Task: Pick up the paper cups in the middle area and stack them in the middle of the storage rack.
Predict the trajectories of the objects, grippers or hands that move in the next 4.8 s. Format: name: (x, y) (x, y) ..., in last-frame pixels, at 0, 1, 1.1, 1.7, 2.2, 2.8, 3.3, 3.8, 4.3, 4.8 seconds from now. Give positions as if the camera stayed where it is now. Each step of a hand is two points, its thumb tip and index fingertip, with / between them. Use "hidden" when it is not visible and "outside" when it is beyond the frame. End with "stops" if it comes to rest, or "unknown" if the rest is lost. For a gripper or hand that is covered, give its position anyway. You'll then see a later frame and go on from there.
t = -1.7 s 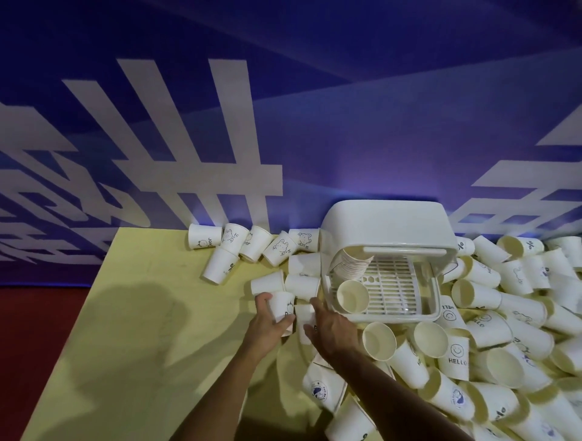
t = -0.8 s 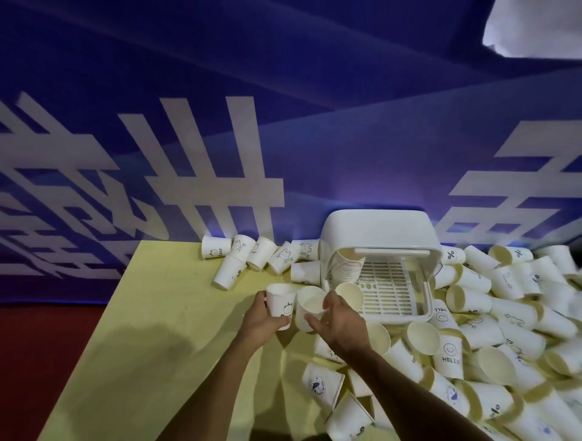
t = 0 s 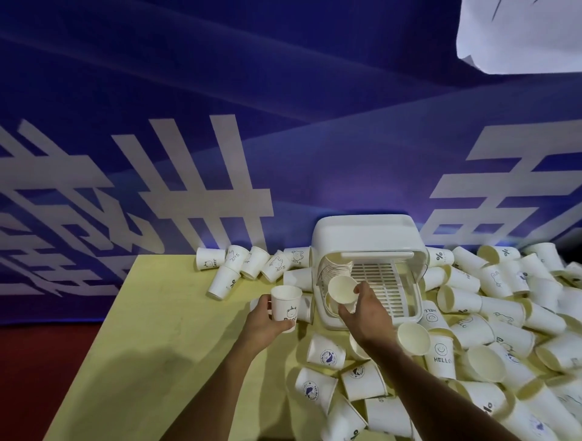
white paper cup with animal drawing: (286, 305) (312, 307) (315, 306) (348, 287) (340, 298) stops
white paper cup with round logo: (256, 306) (256, 306) (256, 306) (256, 306) (256, 306) (256, 306) (256, 306) (256, 306) (261, 303) (264, 287)
white paper cup with black lettering: (223, 283) (223, 283) (223, 283) (223, 283) (223, 283) (223, 283) (223, 283) (223, 283) (227, 283) (233, 291)
left hand: (294, 325)/(278, 303) (317, 331)/(309, 299) (319, 331)/(311, 300) (302, 330)/(295, 310) (294, 334)/(289, 316) (283, 339)/(275, 321) (235, 345)/(214, 327) (230, 294)/(201, 279) (234, 294)/(213, 283) (235, 304)/(219, 297)
right hand: (340, 304)/(356, 291) (310, 311)/(320, 290) (312, 308)/(322, 289) (337, 293)/(356, 272) (332, 310)/(349, 283) (300, 322)/(306, 297) (272, 328)/(279, 295) (279, 320)/(276, 287) (270, 318)/(276, 295) (264, 296)/(277, 275)

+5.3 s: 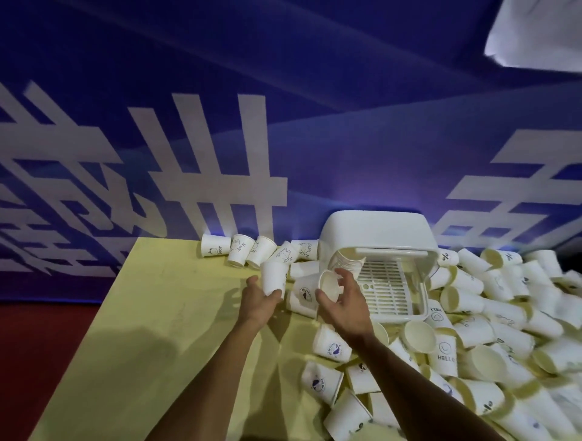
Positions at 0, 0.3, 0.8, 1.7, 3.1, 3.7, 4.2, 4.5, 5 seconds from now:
white paper cup with round logo: (316, 290) (359, 287) (351, 291) hidden hidden hidden hidden hidden hidden
white paper cup with black lettering: (274, 277) (295, 279) (299, 286) (323, 297) (345, 293) stops
white paper cup with blue logo: (332, 344) (332, 344) (332, 344) (332, 344) (332, 344) (332, 344) (332, 344) (324, 343) (322, 332)
white paper cup with blue logo: (322, 382) (322, 382) (322, 382) (322, 382) (322, 382) (322, 382) (320, 380) (322, 386) (313, 373)
left hand: (278, 292)/(256, 277) (299, 293)/(279, 277) (297, 300)/(287, 286) (313, 313)/(311, 296) (297, 313)/(295, 306) (305, 361)/(301, 346) (310, 405)/(312, 362) (320, 404)/(318, 365) (320, 394)/(298, 372)
right hand: (316, 289)/(331, 269) (357, 286)/(377, 274) (342, 299)/(362, 279) (326, 287)/(336, 277) (341, 311)/(348, 281) (345, 347)/(342, 332) (345, 366)/(344, 354) (347, 361)/(343, 345) (330, 350)/(335, 326)

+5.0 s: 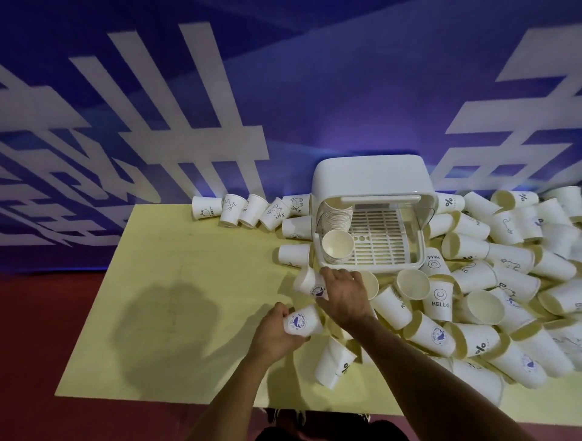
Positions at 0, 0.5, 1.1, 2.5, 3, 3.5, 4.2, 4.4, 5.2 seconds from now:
white paper cup with blue logo: (312, 284) (331, 230) (348, 228) hidden hidden hidden hidden hidden hidden
white paper cup with blue logo: (303, 322) (303, 289) (298, 284) (344, 225) (339, 242) stops
white paper cup with percent sign: (334, 363) (334, 363) (334, 363) (334, 363) (334, 363) (334, 363) (338, 365) (339, 364) (314, 339)
left hand: (308, 341)/(288, 321) (309, 308)/(296, 289) (304, 299)/(289, 287) (310, 271)/(303, 255) (304, 274)/(298, 259) (324, 307)/(312, 289) (347, 363)/(325, 325) (348, 362)/(327, 328) (321, 335)/(299, 310)
right hand: (318, 300)/(324, 278) (326, 248)/(345, 218) (337, 247)/(358, 217) (339, 230)/(358, 209) (341, 257)/(353, 229) (360, 286)/(370, 262) (360, 307)/(373, 281) (361, 305)/(373, 279) (352, 297)/(368, 271)

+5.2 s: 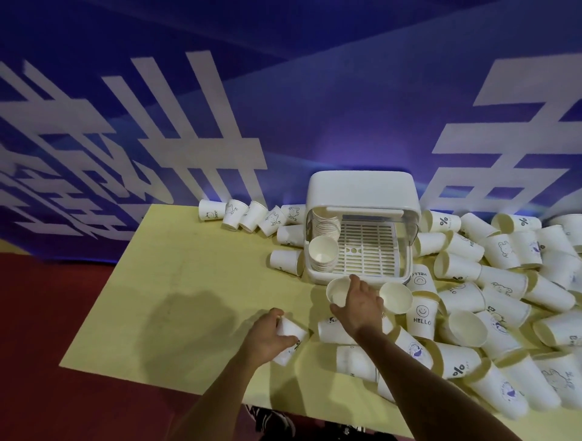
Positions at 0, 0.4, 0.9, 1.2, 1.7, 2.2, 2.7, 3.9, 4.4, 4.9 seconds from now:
white paper cup with percent sign: (288, 339) (296, 304) (290, 285) (285, 276) (290, 270) (289, 253) (305, 250) (322, 247) stops
white paper cup with cream interior: (340, 292) (337, 274) (325, 233) (320, 245) (322, 248) (315, 246) hidden hidden hidden hidden
left hand: (297, 338)/(282, 312) (306, 302)/(290, 279) (298, 281)/(285, 257) (293, 277)/(279, 253) (296, 269)/(283, 247) (299, 257)/(278, 230) (308, 259)/(291, 228) (275, 276)/(268, 262) (256, 268)/(248, 255) (215, 257)/(208, 248)
right hand: (332, 304)/(350, 281) (326, 278)/(350, 260) (315, 239)/(338, 217) (311, 256)/(329, 233) (319, 253)/(331, 235) (303, 246)/(315, 237) (296, 247)/(315, 230) (315, 257)/(336, 237) (284, 251)/(292, 232) (242, 247)/(256, 231)

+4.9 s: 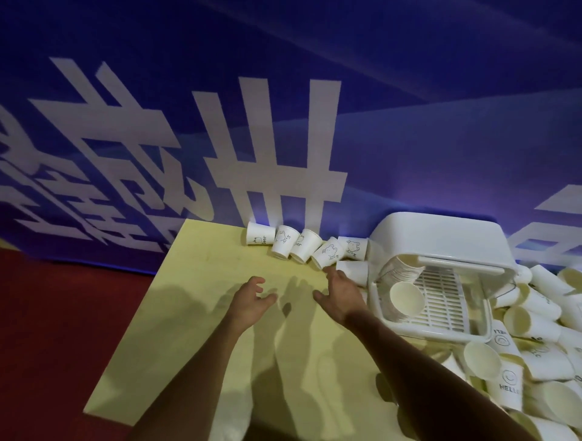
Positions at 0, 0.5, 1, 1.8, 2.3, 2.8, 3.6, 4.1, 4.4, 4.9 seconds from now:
white paper cup with animal drawing: (261, 235) (261, 235) (261, 235) (253, 241) (280, 261) (322, 268) (367, 290) (371, 291) (396, 286) (421, 287)
white paper cup with bear drawing: (306, 246) (306, 246) (306, 246) (300, 251) (316, 262) (355, 267) (410, 287) (405, 298) hidden hidden
left hand: (277, 297)/(265, 283) (270, 265)/(257, 266) (262, 224)/(260, 244) (253, 238)/(252, 247) (281, 260)/(276, 259) (329, 276)/(323, 261) (376, 298)/(365, 277) (380, 301)/(368, 279) (405, 297)/(393, 272) (376, 293)/(371, 285)
right hand: (314, 291)/(325, 270) (295, 272)/(310, 262) (294, 245)/(298, 263) (292, 257)/(298, 265) (311, 276)/(321, 272) (351, 291)/(361, 270) (406, 305)/(417, 288) (409, 293)/(420, 280) (404, 280)/(411, 271) (416, 294)/(433, 272)

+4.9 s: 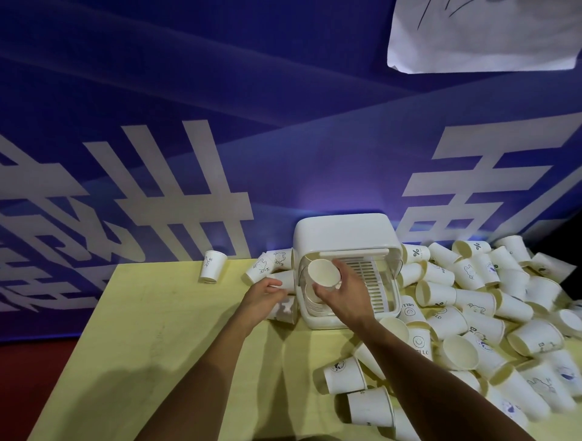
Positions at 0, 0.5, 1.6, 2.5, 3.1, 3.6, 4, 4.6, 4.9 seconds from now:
white paper cup with animal drawing: (322, 277) (318, 290) (321, 291) (321, 291) (321, 291) hidden hidden hidden hidden
white paper cup with animal drawing: (212, 266) (212, 266) (212, 266) (222, 266) (228, 262) (263, 270) (287, 285) (291, 285) (310, 277)
white paper cup with animal drawing: (260, 267) (260, 267) (260, 267) (249, 263) (254, 261) (293, 267) (323, 277) (321, 287) hidden
left hand: (286, 291)/(284, 285) (281, 294)/(279, 290) (220, 282)/(211, 281) (225, 269)/(216, 268) (231, 266)/(226, 263) (272, 275)/(262, 266) (291, 296)/(283, 278) (294, 296)/(284, 281) (312, 294)/(303, 275)
right hand: (314, 284)/(329, 262) (309, 298)/(327, 278) (257, 279)/(267, 271) (242, 265)/(250, 257) (251, 257)/(262, 259) (286, 276)/(307, 249) (319, 294)/(333, 261) (312, 280)/(323, 266) (306, 273)/(320, 254)

